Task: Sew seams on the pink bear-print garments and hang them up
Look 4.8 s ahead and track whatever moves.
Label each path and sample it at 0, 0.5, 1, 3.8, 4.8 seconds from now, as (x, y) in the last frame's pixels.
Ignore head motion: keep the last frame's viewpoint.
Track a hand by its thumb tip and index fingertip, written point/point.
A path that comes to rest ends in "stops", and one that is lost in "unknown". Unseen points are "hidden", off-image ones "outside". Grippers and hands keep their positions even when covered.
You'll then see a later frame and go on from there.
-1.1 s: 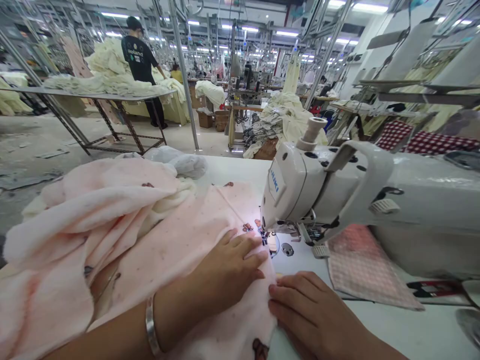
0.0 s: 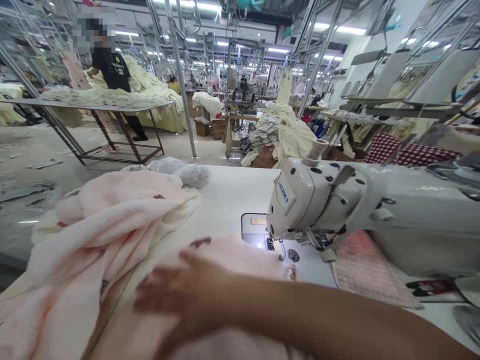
pink bear-print garment: (127, 260) (137, 275) (147, 279) (154, 281) (152, 264)
left hand: (258, 336)/(261, 308) (180, 329)/(204, 301) (247, 278)/(254, 287) outside/(309, 355) (278, 276)/(271, 247)
right hand: (147, 345)/(139, 294) (297, 322)/(277, 298) (283, 284)/(276, 289) (296, 258)/(300, 265) (288, 299)/(281, 250)

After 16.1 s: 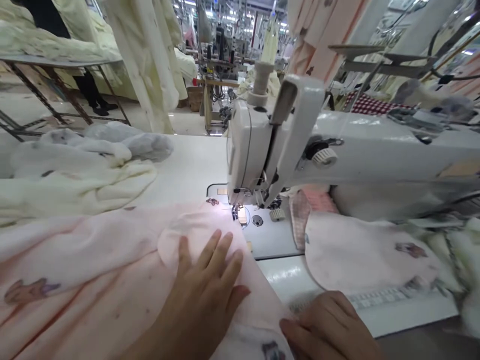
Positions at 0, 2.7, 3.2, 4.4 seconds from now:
pink bear-print garment: (113, 285) (56, 304) (82, 275) (78, 341)
rounded pink pocket piece: (225, 270) (219, 276) (206, 258) (222, 286)
left hand: (241, 280)/(243, 257) (244, 262)/(234, 233) (223, 216)/(222, 200) (187, 205)/(195, 211)

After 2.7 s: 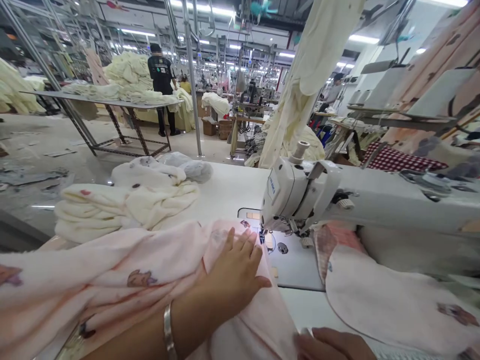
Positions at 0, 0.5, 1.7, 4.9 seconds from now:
pink bear-print garment: (135, 285) (154, 266) (152, 316) (147, 279)
rounded pink pocket piece: (247, 295) (238, 274) (256, 299) hidden
left hand: (272, 285)/(262, 256) (253, 238)/(252, 224) (239, 224)/(242, 230) (264, 282)/(264, 257)

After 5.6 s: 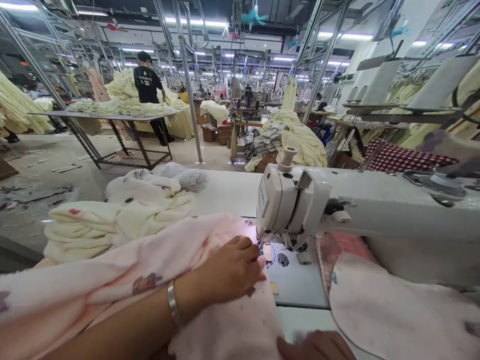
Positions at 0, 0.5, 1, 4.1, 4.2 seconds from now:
pink bear-print garment: (143, 285) (158, 306) (161, 289) (75, 350) (80, 345)
left hand: (265, 274)/(261, 266) (271, 357)/(281, 357) outside/(274, 336) (254, 272)/(254, 275) (249, 267)/(251, 272)

